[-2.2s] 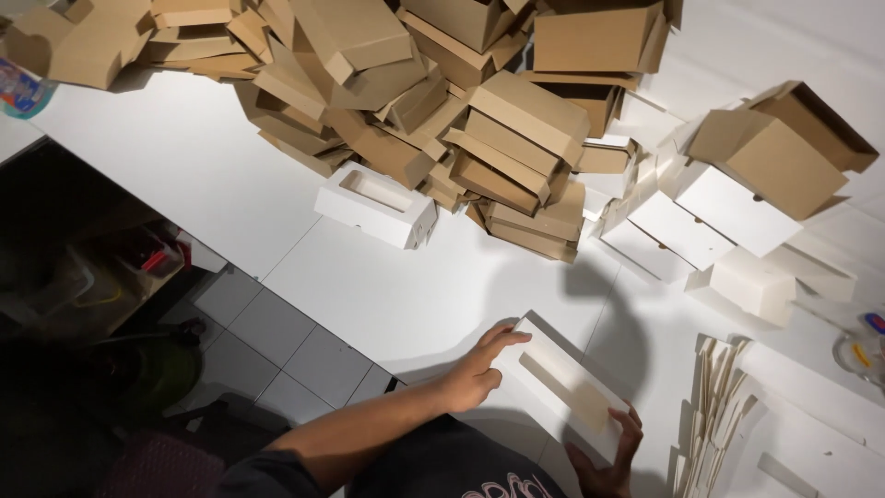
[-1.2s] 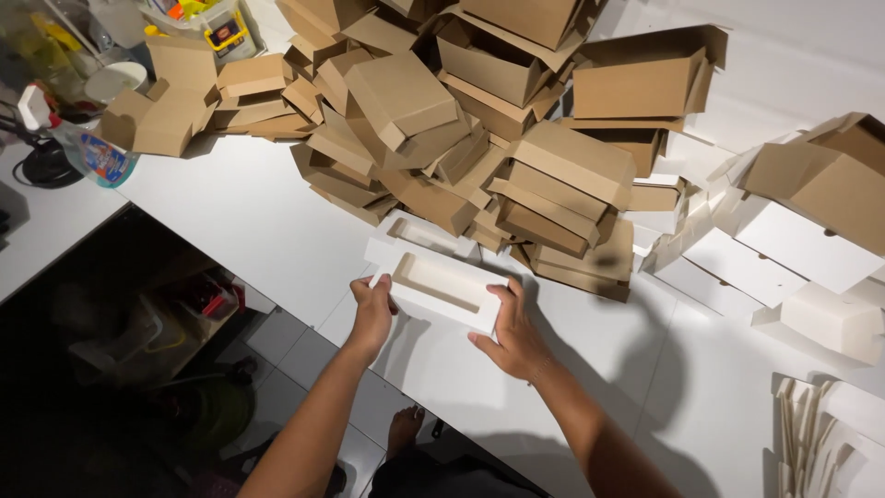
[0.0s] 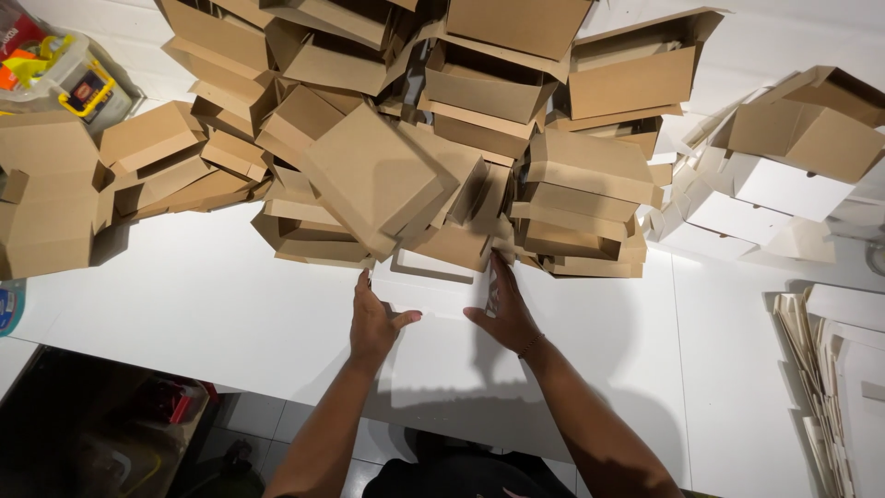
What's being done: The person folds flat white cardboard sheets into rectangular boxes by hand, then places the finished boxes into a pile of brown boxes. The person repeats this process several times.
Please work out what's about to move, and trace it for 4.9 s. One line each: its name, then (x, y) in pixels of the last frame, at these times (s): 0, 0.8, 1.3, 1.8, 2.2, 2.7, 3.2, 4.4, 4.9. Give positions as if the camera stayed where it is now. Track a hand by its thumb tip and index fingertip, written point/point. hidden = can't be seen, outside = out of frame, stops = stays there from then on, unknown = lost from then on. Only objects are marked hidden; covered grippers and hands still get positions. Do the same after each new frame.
folded brown cardboard box: (373, 177) (349, 354) (356, 344) (287, 354) (200, 297) (236, 255) (355, 149) (390, 157) (390, 157)
unfolded brown cardboard box: (48, 194) (48, 194) (48, 194) (48, 194) (48, 194) (48, 194) (48, 194) (6, 166) (82, 96)
left hand: (421, 317)/(364, 274) (331, 346)/(269, 377) (316, 334)/(298, 335) (272, 373)/(282, 378) (177, 315)/(169, 316) (225, 282)/(188, 187) (311, 201)/(281, 159) (34, 205)/(28, 198) (129, 169)/(126, 150)
right hand: (463, 311)/(491, 254) (518, 420)/(546, 355) (401, 395)/(431, 347) (354, 350)/(357, 339) (310, 329)/(347, 301) (286, 312)/(370, 221) (406, 221)/(436, 161) unknown

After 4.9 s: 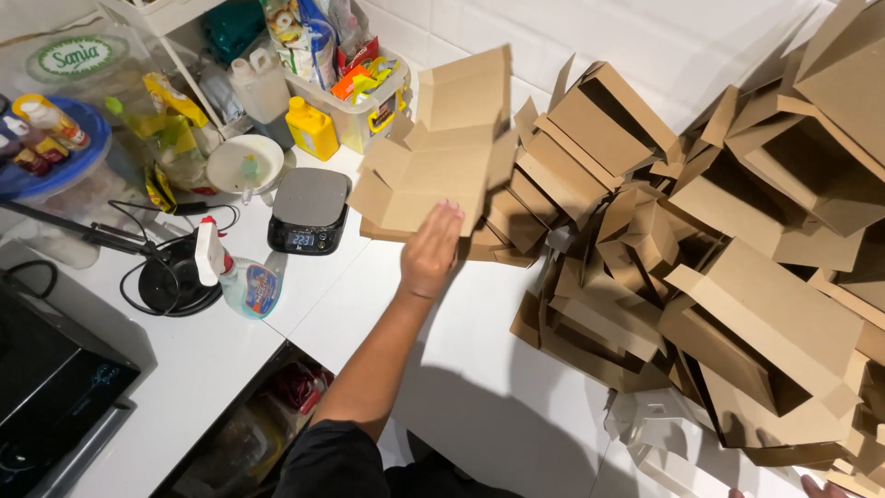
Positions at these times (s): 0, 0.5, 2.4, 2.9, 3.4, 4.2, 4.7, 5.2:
unfolded brown cardboard box: (440, 149) (425, 177) hidden hidden hidden hidden hidden hidden
left hand: (451, 228)/(460, 212) (401, 265)/(421, 230) unknown

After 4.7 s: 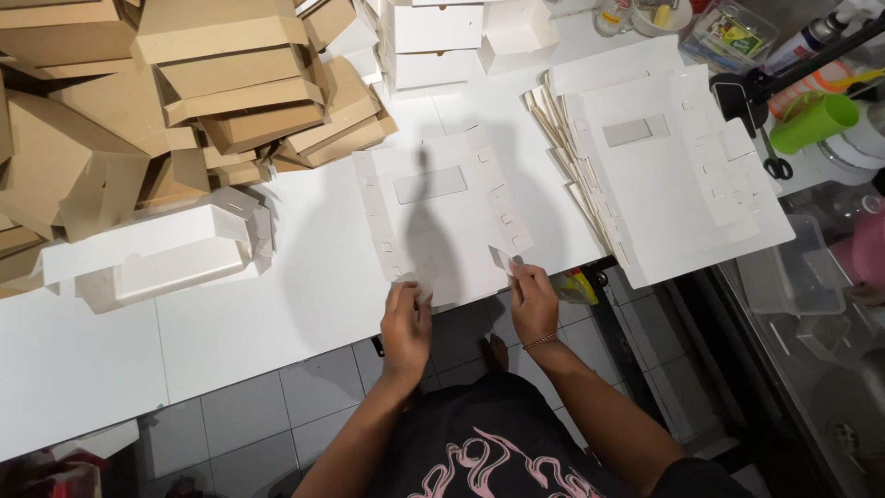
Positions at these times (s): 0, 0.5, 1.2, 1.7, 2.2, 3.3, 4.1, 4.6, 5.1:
white cardboard box blank with window: (440, 219) (440, 209) (442, 215) (430, 216) (442, 227) (459, 252) (453, 252) (454, 243) (457, 233)
left hand: (426, 300)/(421, 293) (454, 310)/(438, 288) (435, 302)/(424, 288) (413, 280)/(404, 293) (414, 282)/(419, 301) (439, 314)/(417, 292) (410, 303)/(412, 293) (408, 276)/(422, 314) (413, 254)/(418, 281)
right hand: (512, 276)/(511, 267) (494, 312)/(502, 264) (513, 272)/(510, 257) (504, 247)/(506, 243) (512, 247)/(509, 237) (532, 285)/(524, 274) (520, 305)/(508, 263) (510, 263)/(510, 267) (511, 228)/(505, 241)

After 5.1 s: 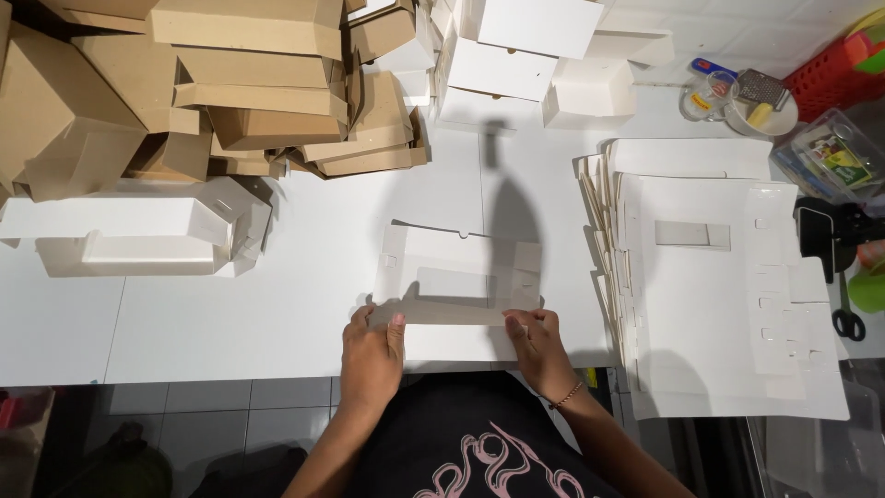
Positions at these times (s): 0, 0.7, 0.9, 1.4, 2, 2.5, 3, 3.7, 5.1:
white cardboard box blank with window: (456, 295) (452, 308) (455, 311) (458, 322) (449, 364) (454, 320) (456, 310) (456, 303) (462, 317)
left hand: (395, 312)/(395, 338) (398, 312)/(371, 334) (402, 317)/(374, 339) (395, 342)/(395, 326) (388, 367)/(371, 383) (395, 329)/(369, 320) (358, 271)/(341, 272) (391, 252)/(386, 242) (397, 280)/(395, 254)
right hand: (514, 312)/(506, 316) (523, 319)/(547, 327) (530, 321)/(547, 332) (524, 336)/(508, 334) (528, 360)/(524, 348) (529, 339)/(541, 314) (546, 293)/(553, 284) (517, 250)/(519, 253) (529, 280)/(526, 254)

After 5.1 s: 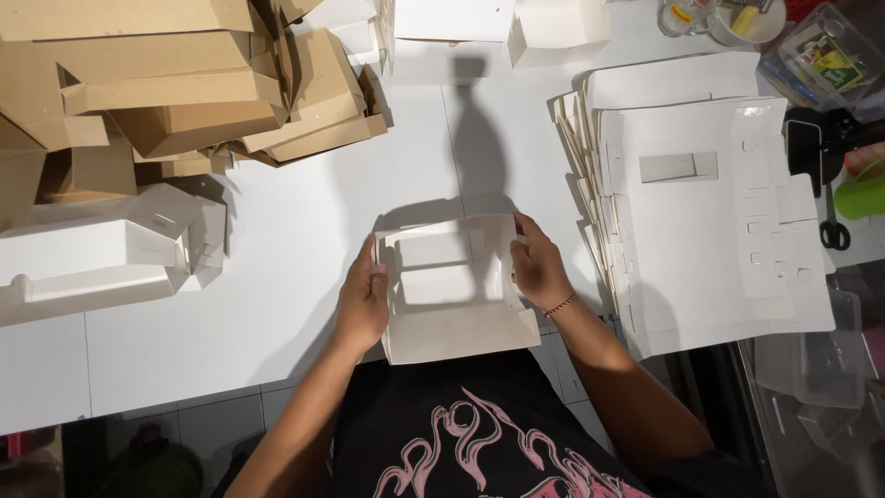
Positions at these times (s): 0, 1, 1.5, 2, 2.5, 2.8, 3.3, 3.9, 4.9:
white cardboard box blank with window: (451, 290) (444, 310) (444, 319) (447, 324) (441, 320) (442, 317) (442, 322) stops
left hand: (376, 266)/(370, 237) (360, 304)/(365, 252) (364, 328)/(393, 291) (355, 339)/(386, 328) (331, 356)/(381, 299) (363, 322)/(386, 296) (374, 331)/(365, 284) (360, 332)/(371, 316) (390, 368)/(390, 318)
right hand: (515, 245)/(509, 216) (526, 276)/(513, 250) (525, 299)/(495, 265) (520, 304)/(483, 281) (532, 300)/(488, 287) (513, 309)/(489, 295) (506, 316)/(491, 294) (516, 325)/(483, 293) (492, 343)/(481, 309)

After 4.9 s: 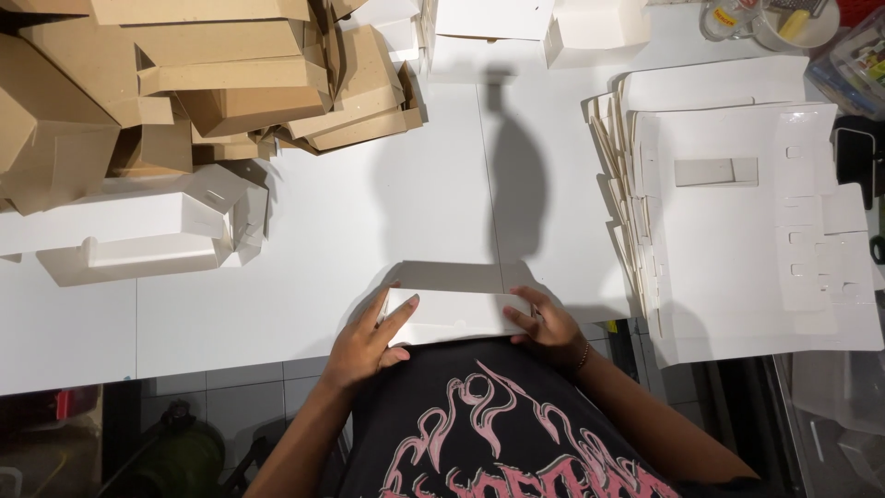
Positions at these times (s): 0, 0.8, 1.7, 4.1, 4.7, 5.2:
white cardboard box blank with window: (456, 313) (465, 280) (403, 270) (294, 189) stops
white cardboard box blank with window: (754, 231) (754, 231) (754, 231) (754, 231) (689, 224) (717, 217)
left hand: (410, 353)/(413, 305) (400, 269)/(408, 273) (340, 297)/(340, 298) (687, 413)/(713, 406) (442, 307)/(438, 315) (393, 323)/(394, 333)
right hand: (512, 338)/(502, 304) (519, 264)/(511, 277) (462, 276)/(468, 237) (698, 414)/(647, 387) (743, 283)/(794, 290) (823, 284)/(829, 269)

